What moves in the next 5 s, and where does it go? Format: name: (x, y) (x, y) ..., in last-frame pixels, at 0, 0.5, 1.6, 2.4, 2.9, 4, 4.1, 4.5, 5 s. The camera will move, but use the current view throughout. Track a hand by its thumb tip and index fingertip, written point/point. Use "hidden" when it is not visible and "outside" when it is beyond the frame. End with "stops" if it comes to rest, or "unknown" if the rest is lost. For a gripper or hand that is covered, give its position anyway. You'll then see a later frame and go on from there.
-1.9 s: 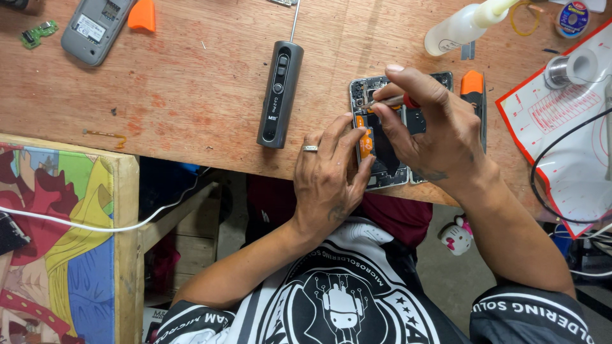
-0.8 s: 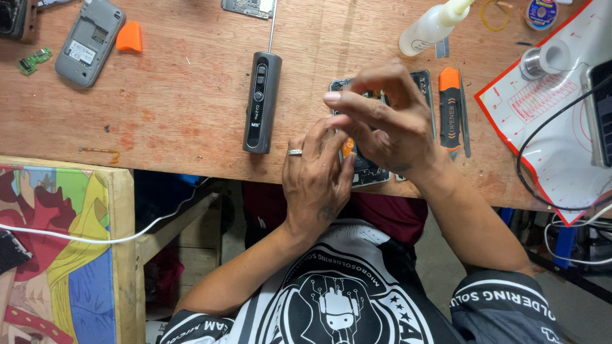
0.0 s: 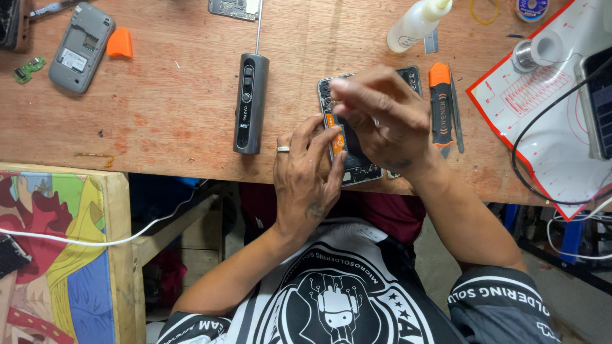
red-capped precision screwdriver: hidden (347, 92) (352, 79) (385, 79) (410, 73) (420, 88) (412, 90) (401, 94) (389, 97)
left hand: (343, 154)/(336, 128) (331, 119)/(321, 93) (330, 118)/(322, 90) (330, 114)/(328, 102) (316, 117)/(325, 98) (309, 115)/(319, 103) (305, 113)/(317, 100) (321, 108)/(322, 95) (316, 109)/(325, 92)
right hand: (332, 108)/(331, 81) (335, 104)/(349, 66) (336, 96)/(359, 46) (364, 90)/(412, 40) (389, 84)/(451, 37) (396, 96)/(449, 50) (389, 101)/(437, 54) (381, 106)/(420, 65) (371, 106)/(402, 66)

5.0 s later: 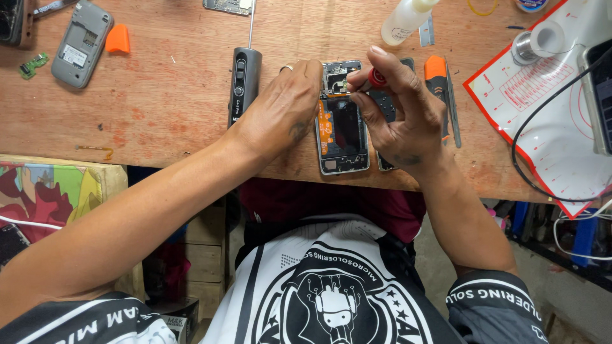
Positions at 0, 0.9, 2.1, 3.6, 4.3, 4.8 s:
red-capped precision screwdriver: (367, 84) (360, 83) (356, 87) (350, 93) stops
right hand: (352, 96)/(375, 51) (349, 95)/(368, 51) (346, 97)/(360, 62) (341, 100)/(356, 67) stops

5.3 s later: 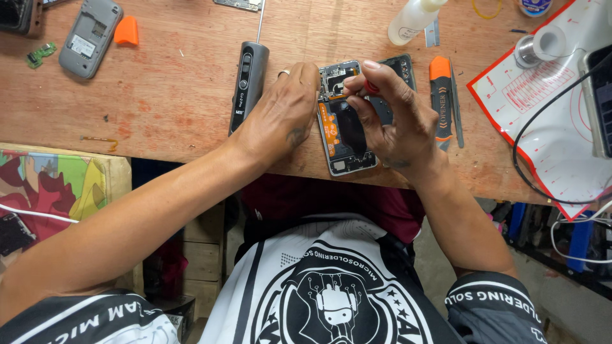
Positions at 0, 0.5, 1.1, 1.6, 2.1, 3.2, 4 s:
red-capped precision screwdriver: (364, 88) (514, 65) (545, 67) (446, 62) (400, 60) stops
left hand: (306, 99)/(309, 88) (371, 115)/(382, 105) (345, 81)/(357, 76) (308, 144)/(305, 126) (336, 159)/(313, 122) (347, 174)/(323, 131) (348, 175)/(325, 134)
right hand: (349, 98)/(367, 63) (469, 74)/(560, 40) (496, 90)/(581, 48) (458, 72)/(474, 31) (418, 79)/(428, 69) (329, 97)/(324, 72) (325, 100)/(312, 80)

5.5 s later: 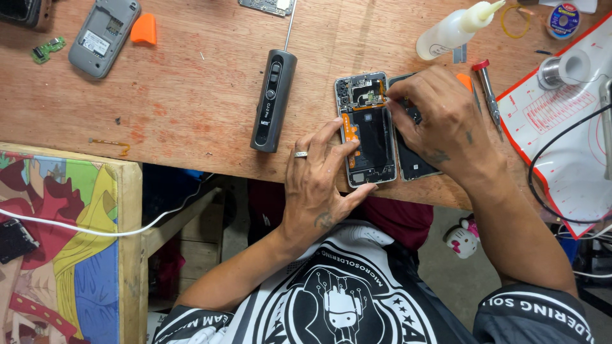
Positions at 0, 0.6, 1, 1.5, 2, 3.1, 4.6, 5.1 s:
metal tweezers: (477, 100) hidden hidden hidden (488, 121) (474, 134) (414, 96) (428, 103)
left hand: (370, 188)/(354, 145) (370, 188)/(353, 146) (370, 188)/(353, 146) (371, 188)/(354, 146) (372, 189)/(355, 147) (382, 176)/(381, 146) (383, 159)/(371, 112) (386, 159)/(373, 114)
right hand: (389, 103)/(397, 95) (387, 97)/(391, 87) (405, 83)/(404, 75) (452, 97)/(453, 89) (485, 125)/(494, 111) (466, 137)/(467, 125) (429, 98)/(421, 96) (425, 108)/(428, 97)

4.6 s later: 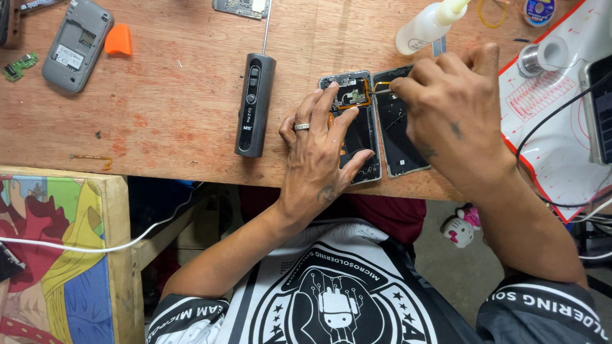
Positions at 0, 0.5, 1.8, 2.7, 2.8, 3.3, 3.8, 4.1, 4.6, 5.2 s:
metal tweezers: (390, 91) (406, 97) (401, 142) (372, 62) (370, 63) (371, 61) (368, 62) (369, 61) (368, 60) (374, 59)
left hand: (370, 155)/(355, 109) (372, 156)/(356, 111) (355, 85)/(365, 69) (353, 78)/(356, 51) (350, 77)/(356, 51) (368, 122)/(332, 57) (362, 131)/(313, 54) stops
right hand: (410, 92)/(402, 91) (407, 102)/(409, 92) (400, 150)/(405, 140) (369, 69)/(371, 65) (368, 69)/(370, 70) (367, 68)/(367, 70) (360, 74)/(362, 68) (358, 76)/(366, 69) stops

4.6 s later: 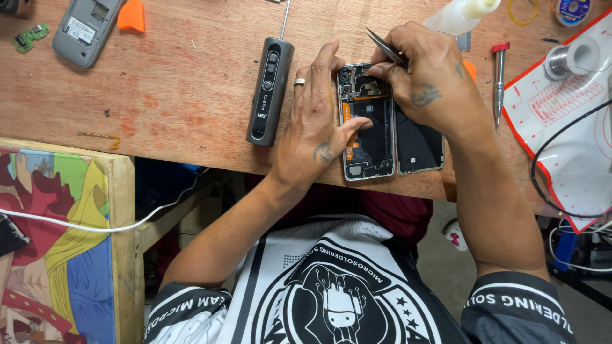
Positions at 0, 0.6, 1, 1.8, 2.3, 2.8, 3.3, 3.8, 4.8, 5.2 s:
metal tweezers: (389, 51) (395, 50) (393, 49) (391, 50) (391, 51) (396, 67) (382, 84) (378, 85) (381, 91) (384, 90)
left hand: (376, 127)/(333, 42) (378, 126)/(335, 41) (379, 122)/(340, 41) (350, 84)/(348, 25) (346, 62)/(346, 41) (347, 64)/(347, 45) (345, 62)/(347, 46) (347, 63)/(346, 47) (356, 65)/(351, 40) (354, 67)/(355, 36)
right hand: (377, 65)/(387, 63) (381, 66)/(388, 61) (378, 65)/(389, 61) (375, 66)/(390, 61) (379, 67)/(390, 59) (388, 80)/(392, 53) (390, 90)/(390, 89) stops

